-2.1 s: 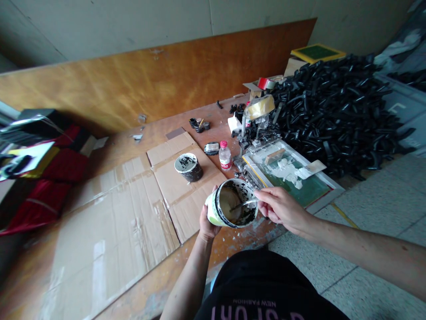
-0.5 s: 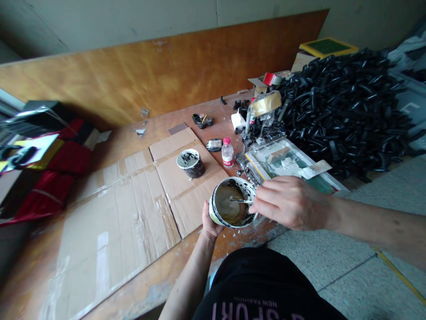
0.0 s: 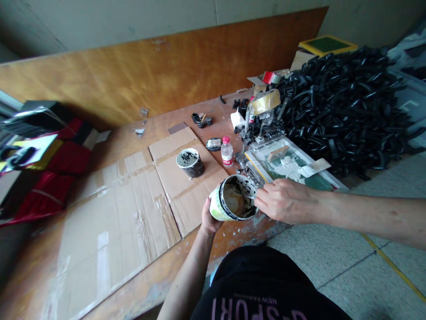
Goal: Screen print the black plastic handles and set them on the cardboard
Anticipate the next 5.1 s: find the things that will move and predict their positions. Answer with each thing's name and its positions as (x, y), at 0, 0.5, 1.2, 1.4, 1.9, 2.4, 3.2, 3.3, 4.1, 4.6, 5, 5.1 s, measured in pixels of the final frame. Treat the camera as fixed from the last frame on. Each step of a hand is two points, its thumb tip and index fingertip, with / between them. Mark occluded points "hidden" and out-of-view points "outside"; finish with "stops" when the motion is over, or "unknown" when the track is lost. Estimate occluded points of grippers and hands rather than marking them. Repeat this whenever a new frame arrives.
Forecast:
metal spoon: (249, 197) (245, 201) (237, 206) (243, 214) (248, 211) (244, 202) hidden hidden (234, 187) (231, 197) (229, 205) (229, 209)
right hand: (263, 200)/(266, 205) (256, 190)/(268, 205) (248, 216)/(255, 218) (256, 217)/(264, 220) (262, 205)/(266, 213) (256, 193)/(267, 209) (233, 189)/(243, 191) (230, 193)/(239, 195) (234, 188)/(244, 192) (230, 198)/(240, 200) (233, 195)/(242, 199) (235, 206)/(246, 208)

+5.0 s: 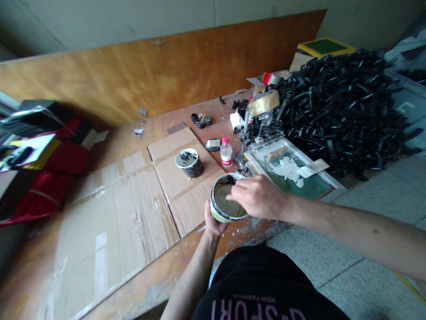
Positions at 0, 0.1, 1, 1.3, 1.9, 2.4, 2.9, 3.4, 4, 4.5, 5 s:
green-labelled ink can: (228, 198) (228, 198) (228, 200) (231, 199) (224, 198) (226, 198) (234, 199) (236, 200) (258, 194) (265, 183) (267, 174)
metal spoon: (229, 205) (229, 209) (236, 206) (238, 191) (239, 196) (238, 192) (238, 188) (255, 194) (295, 188) (315, 174) (324, 153)
left hand: (210, 198)/(222, 194) (208, 198)/(220, 193) (211, 198)/(221, 192) (208, 197)/(221, 192) (205, 197)/(218, 192) (208, 197)/(220, 193) (211, 198)/(222, 192) (214, 196)/(226, 190) (237, 190)/(243, 181) (246, 180)/(249, 174) (251, 173)/(252, 168)
right hand: (233, 195)/(242, 199) (235, 206)/(246, 208) (237, 207)/(247, 207) (244, 194)/(250, 197) (238, 197)/(247, 200) (234, 200)/(242, 202) (242, 194)/(250, 197) (260, 195)/(269, 201) (304, 186)/(306, 200) (335, 166)/(335, 179) (358, 148)/(358, 161)

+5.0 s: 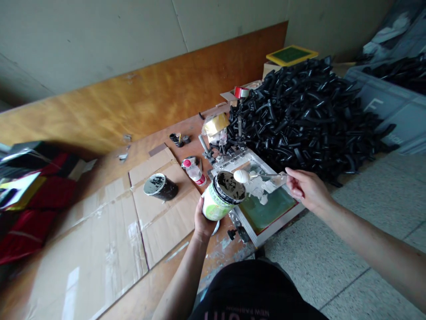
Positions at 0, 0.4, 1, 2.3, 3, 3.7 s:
metal spoon: (260, 175) (258, 174) (258, 178) (261, 179) (262, 180) (275, 170)
right hand: (285, 170)/(291, 182) (268, 174)/(274, 182) (270, 176)/(276, 183) (273, 178)/(280, 181) (271, 179)/(279, 182) (298, 167)/(300, 178)

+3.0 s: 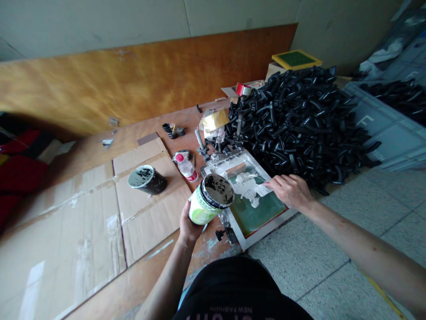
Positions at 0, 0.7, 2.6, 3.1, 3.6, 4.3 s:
green-labelled ink can: (211, 198) (217, 196) hidden (142, 240) (132, 214) (136, 199)
metal spoon: (258, 184) (271, 176) (149, 237) (131, 240) (113, 202) (137, 165)
right hand: (266, 184)/(273, 188) (295, 175)/(294, 185) (185, 210)/(184, 207) (107, 231)/(122, 232) (102, 185)/(120, 191) (147, 154)/(152, 157)

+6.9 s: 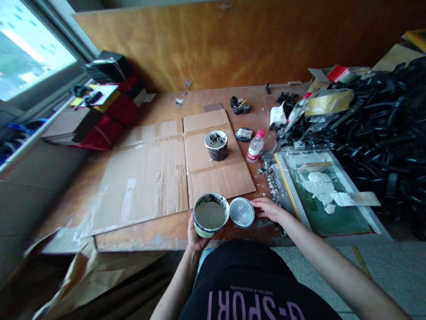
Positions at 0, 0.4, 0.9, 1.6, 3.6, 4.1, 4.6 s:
green-labelled ink can: (211, 215) (209, 214) (208, 210) (225, 197) (257, 114) (257, 111) (254, 106)
round can lid, black with pale underside: (242, 212) (235, 215) (237, 188) (228, 187) (259, 103) (258, 99) (256, 95)
left hand: (195, 214)/(206, 207) (193, 214)/(206, 208) (191, 212)/(202, 205) (207, 195)/(219, 191) (247, 108)/(255, 105) (240, 115)/(246, 114) (214, 154)/(210, 156)
right hand: (249, 202)/(249, 205) (244, 207)/(243, 205) (249, 186)/(248, 180) (218, 200)/(217, 171) (253, 99)/(259, 93) (252, 96)/(258, 93) (250, 90)/(253, 87)

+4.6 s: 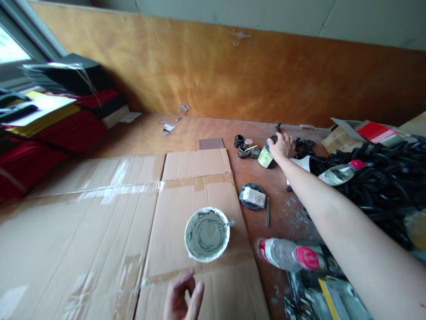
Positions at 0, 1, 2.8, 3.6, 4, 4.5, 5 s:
black-stained paper ink cup: (207, 235) (210, 231) (245, 192) (255, 165) stops
black plastic cup lid: (252, 197) (247, 197) (247, 185) (259, 158) stops
small white plastic-wrapped packet: (254, 196) (248, 195) (299, 222) outside hidden outside outside
left hand: (200, 281)/(190, 272) (220, 249)/(195, 229) (249, 207)/(227, 185) (245, 199)/(231, 183) (205, 299)/(195, 263) outside outside
right hand: (270, 140)/(272, 134) (250, 214)/(251, 190) (285, 250)/(298, 213) outside unknown

